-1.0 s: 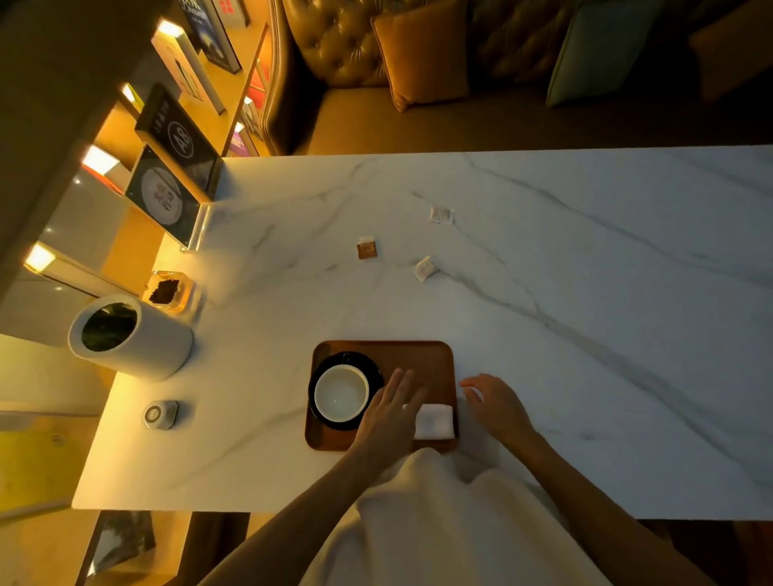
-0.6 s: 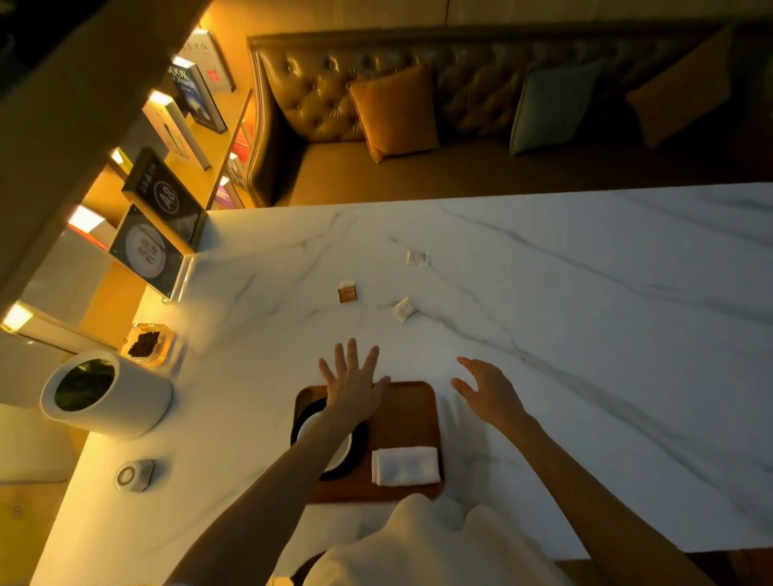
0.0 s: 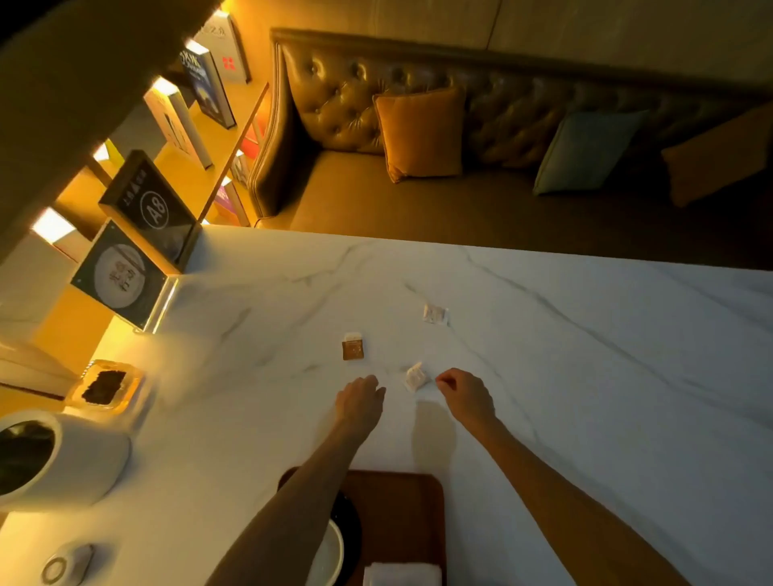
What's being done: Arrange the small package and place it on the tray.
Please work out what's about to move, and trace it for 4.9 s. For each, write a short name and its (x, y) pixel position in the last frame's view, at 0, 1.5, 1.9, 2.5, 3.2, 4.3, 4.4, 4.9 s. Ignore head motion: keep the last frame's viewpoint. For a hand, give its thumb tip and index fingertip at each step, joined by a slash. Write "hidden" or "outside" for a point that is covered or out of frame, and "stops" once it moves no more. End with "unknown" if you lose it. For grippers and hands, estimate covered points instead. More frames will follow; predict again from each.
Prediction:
small brown and white packet: (415, 376) (345, 376) (333, 378) (347, 365) (376, 355) (385, 358) (388, 360) (393, 353)
small brown and white packet: (353, 347) (353, 347) (351, 347) (356, 366) (377, 354) (386, 357) (389, 359) (393, 350)
small brown and white packet: (435, 314) (435, 314) (435, 314) (435, 314) (427, 315) (393, 362) (396, 364) (397, 353)
left hand: (381, 386)/(374, 385) (338, 369)/(344, 372) (322, 373)/(326, 371) (351, 356)/(357, 362) (380, 351)/(383, 352) (387, 357)/(391, 349) (390, 355)/(394, 349) (388, 343)/(390, 344)
right hand: (441, 380)/(441, 382) (353, 378)/(349, 386) (350, 338)/(363, 339) (361, 365)/(363, 362) (422, 313)/(430, 310) (394, 362)/(402, 352) (400, 365)/(404, 357) (400, 357)/(402, 348)

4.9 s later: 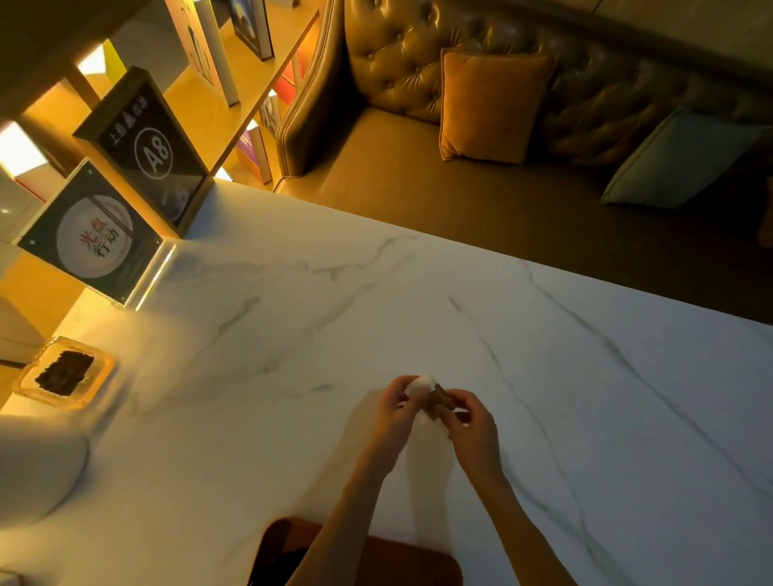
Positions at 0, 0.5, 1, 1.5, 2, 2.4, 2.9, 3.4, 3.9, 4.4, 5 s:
small brown and white packet: (430, 396) (426, 403) (434, 352) (433, 342) (435, 355) (435, 525) outside outside stops
small brown and white packet: (431, 395) (428, 400) (436, 348) (436, 337) (438, 352) (440, 532) outside outside stops
small brown and white packet: (432, 395) (429, 399) (435, 349) (434, 336) (435, 352) (435, 524) outside outside stops
left hand: (427, 387)/(428, 386) (407, 402)/(409, 382) (421, 355)/(422, 344) (419, 349)/(423, 317) (416, 363)/(428, 347) (421, 521)/(421, 508) outside outside outside outside outside
right hand: (438, 405)/(442, 394) (431, 408)/(435, 397) (438, 359)/(446, 343) (432, 352)/(454, 327) (450, 359)/(444, 346) (457, 528)/(455, 498) outside outside outside outside outside

